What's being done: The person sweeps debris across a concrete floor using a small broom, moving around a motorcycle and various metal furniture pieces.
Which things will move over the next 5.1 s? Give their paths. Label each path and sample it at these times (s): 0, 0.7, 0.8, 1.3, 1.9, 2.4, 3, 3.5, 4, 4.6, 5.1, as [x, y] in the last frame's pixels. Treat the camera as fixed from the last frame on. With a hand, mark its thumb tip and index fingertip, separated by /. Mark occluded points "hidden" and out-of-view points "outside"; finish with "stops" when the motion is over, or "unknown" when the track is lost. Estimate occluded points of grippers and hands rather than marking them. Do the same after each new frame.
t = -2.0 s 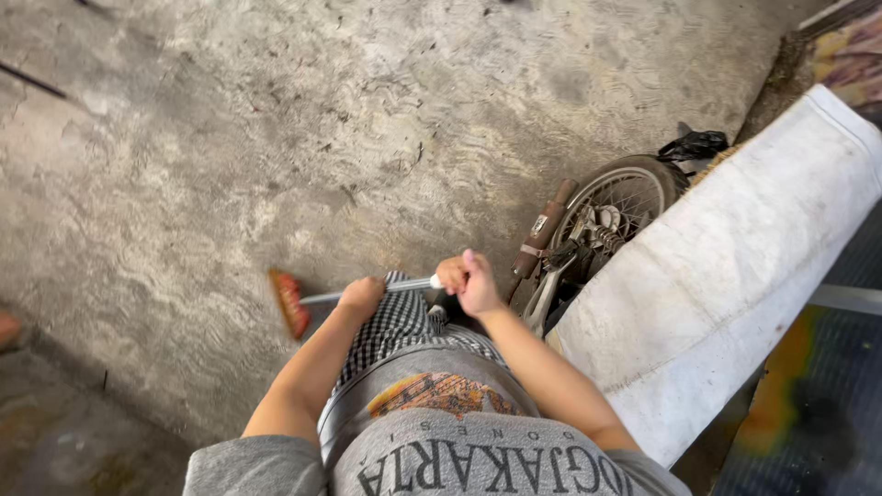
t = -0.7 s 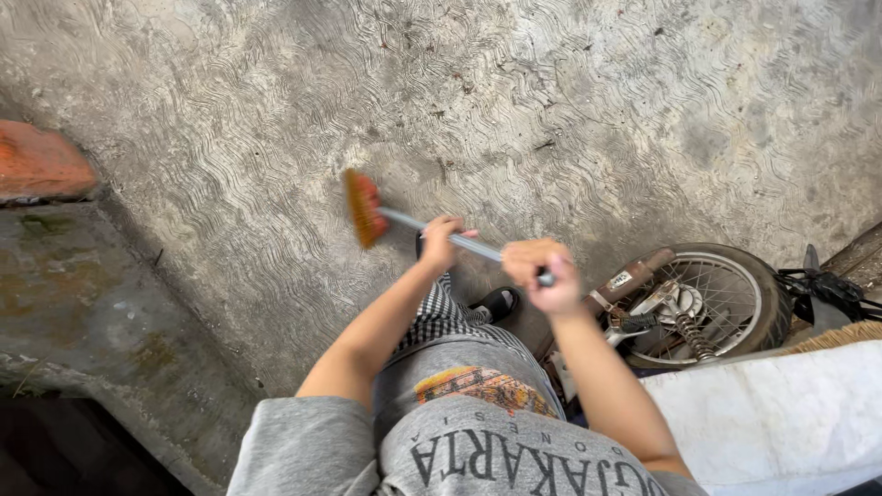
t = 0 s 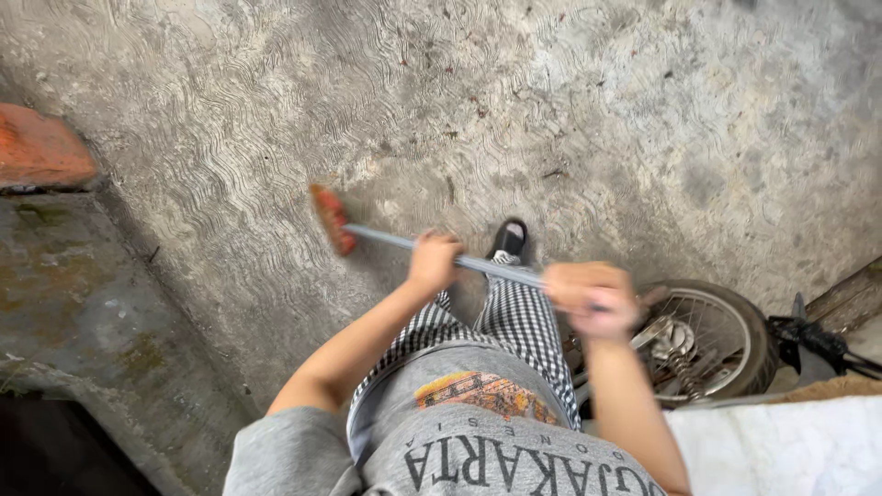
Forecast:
broom with red head and gray handle: [400, 241] [551, 153] [541, 161] [359, 249] [474, 181] [338, 204] [504, 78] [398, 145] outside [306, 28] outside
left hand: [462, 269]/[465, 257] [613, 195]/[600, 187] [609, 209]/[600, 196] [429, 248]/[415, 243] [531, 229]/[536, 210] [406, 216]/[399, 213] [587, 135]/[572, 131] [448, 170]/[444, 159] [613, 65]/[604, 60] [383, 106]/[378, 101] [509, 1]/outside
right hand: [598, 296]/[584, 316] [743, 226]/[734, 251] [798, 256]/[781, 273] [512, 235]/[509, 270] [622, 328]/[625, 323] [475, 188]/[471, 210] [841, 69]/[799, 108] [543, 93]/[542, 126] outside outside/[443, 19] outside

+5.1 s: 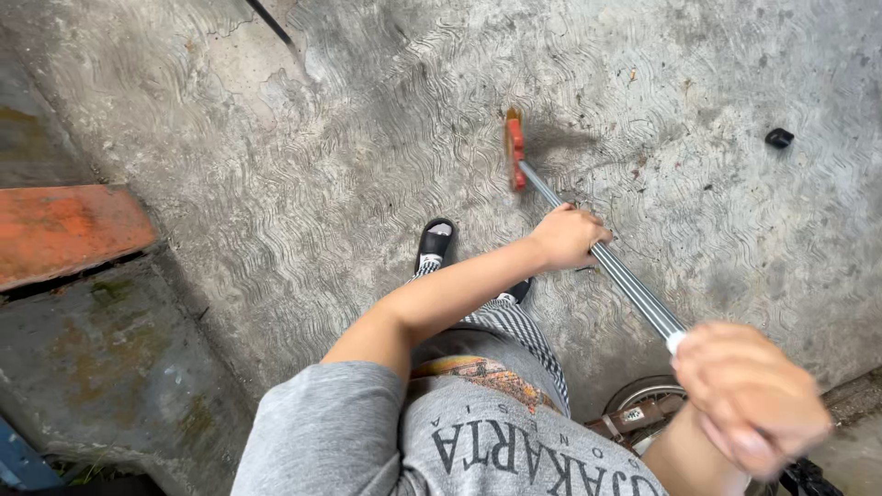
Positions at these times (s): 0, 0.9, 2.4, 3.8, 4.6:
broom with red head and gray handle: [551, 197] [519, 174] [459, 154] outside outside
left hand: [590, 260]/[595, 247] [572, 233]/[564, 220] [504, 185]/[492, 178] [508, 81]/[517, 75] [530, 24]/[531, 21]
right hand: [728, 410]/[715, 406] [665, 357]/[639, 345] [679, 160]/[665, 194] [659, 7]/[651, 49] outside

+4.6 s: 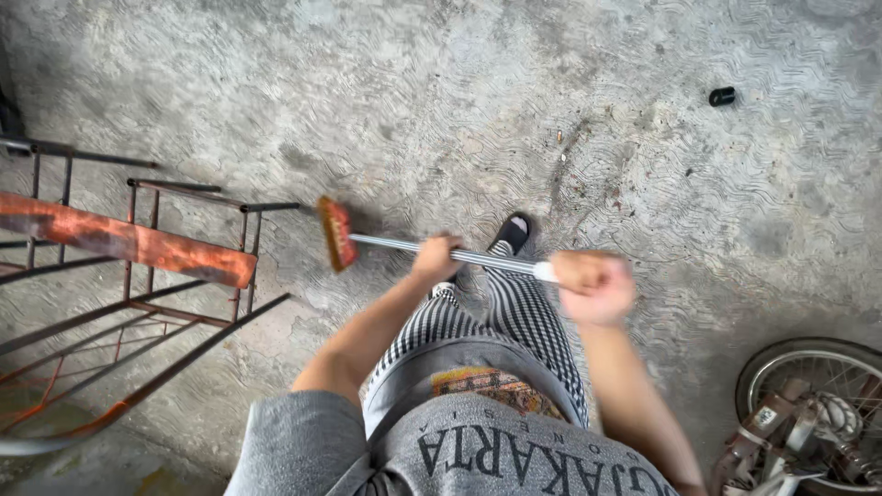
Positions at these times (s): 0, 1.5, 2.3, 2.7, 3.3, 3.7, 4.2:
broom with red head and gray handle: [405, 245] [592, 152] [418, 83] [520, 34] outside outside outside
left hand: [466, 256]/[465, 251] [604, 193]/[610, 168] [460, 134]/[446, 130] [540, 115]/[547, 113] [509, 95]/[515, 82] [552, 86]/[554, 76] [716, 54]/[708, 45]
right hand: [615, 258]/[603, 289] [792, 188]/[781, 212] [579, 124]/[583, 150] [687, 49]/[674, 54] [686, 10]/[679, 49] outside/[692, 32] outside

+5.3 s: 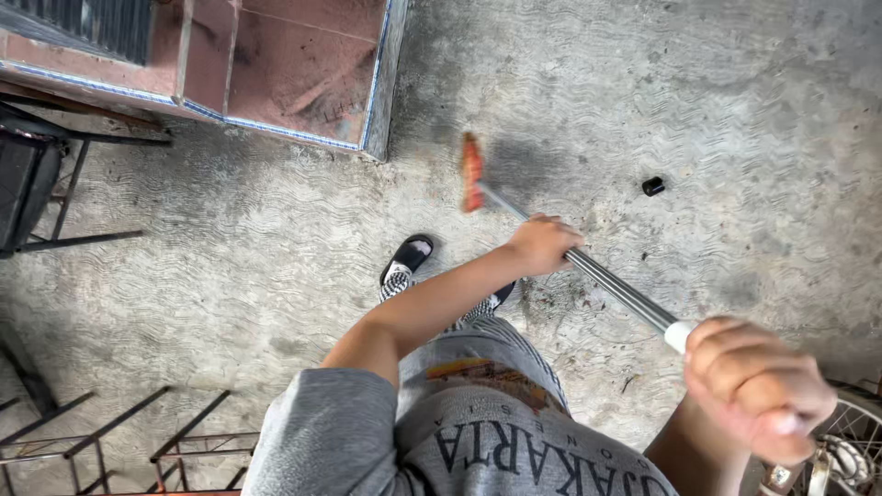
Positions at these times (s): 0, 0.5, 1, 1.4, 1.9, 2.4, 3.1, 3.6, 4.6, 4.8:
broom with red head and gray handle: [518, 212] [447, 185] [540, 238] [512, 312] [580, 302] [573, 438] outside [577, 374] [598, 425] [635, 415]
left hand: [572, 259]/[566, 255] [489, 239]/[492, 225] [550, 321]/[549, 311] [481, 363]/[485, 358] [540, 346]/[535, 334] [505, 430]/[510, 425] outside [517, 360]/[524, 362] [527, 403]/[535, 403] [565, 402]/[572, 405]
right hand: [763, 406]/[736, 413] [550, 269]/[558, 293] [698, 490]/outside [555, 439]/[531, 455] outside outside outside outside outside outside

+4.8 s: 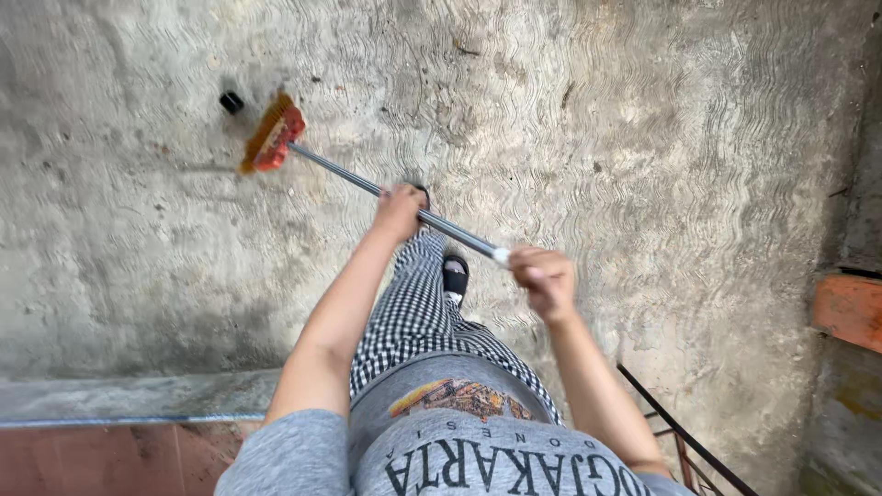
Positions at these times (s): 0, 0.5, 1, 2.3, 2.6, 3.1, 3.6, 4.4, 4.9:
broom with red head and gray handle: [368, 186] [525, 175] [366, 114] [380, 36] outside outside outside outside outside
left hand: [421, 217]/[423, 209] [563, 240]/[563, 233] [417, 172]/[422, 160] [441, 95]/[437, 87] [626, 66]/[618, 56] [535, 67]/[531, 60] [646, 16]/[634, 10] [488, 11]/[491, 1] outside
right hand: [532, 272]/[527, 288] [595, 278]/[622, 289] [465, 184]/[478, 211] [541, 48]/[538, 87] outside outside outside outside outside

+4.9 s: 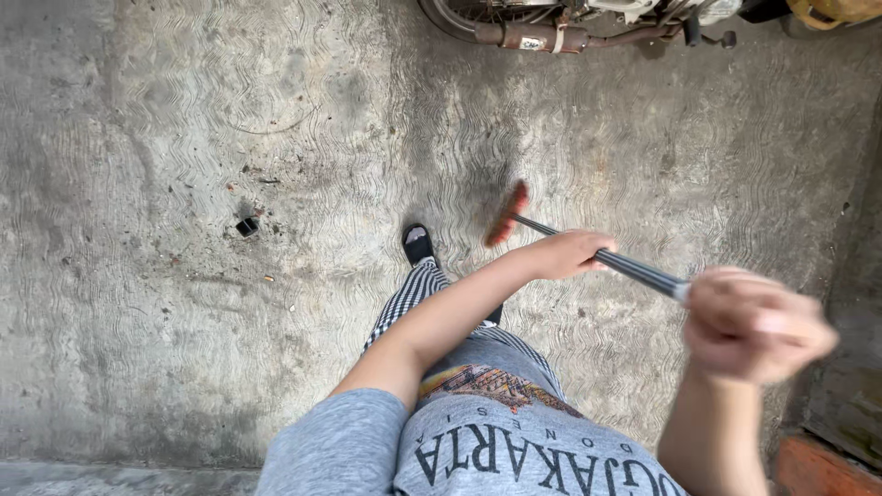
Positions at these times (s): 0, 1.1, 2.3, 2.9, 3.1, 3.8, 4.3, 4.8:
broom with red head and gray handle: [547, 230] [490, 147] [582, 26] [401, 3] outside outside outside outside
left hand: [601, 264]/[598, 258] [544, 208]/[541, 201] [609, 94]/[614, 92] [444, 51]/[453, 47] [504, 8]/[522, 0] [361, 10]/[369, 14] outside outside
right hand: [773, 315]/[742, 344] [558, 182]/[558, 216] outside/[681, 8] [572, 2]/[560, 28] outside outside outside outside

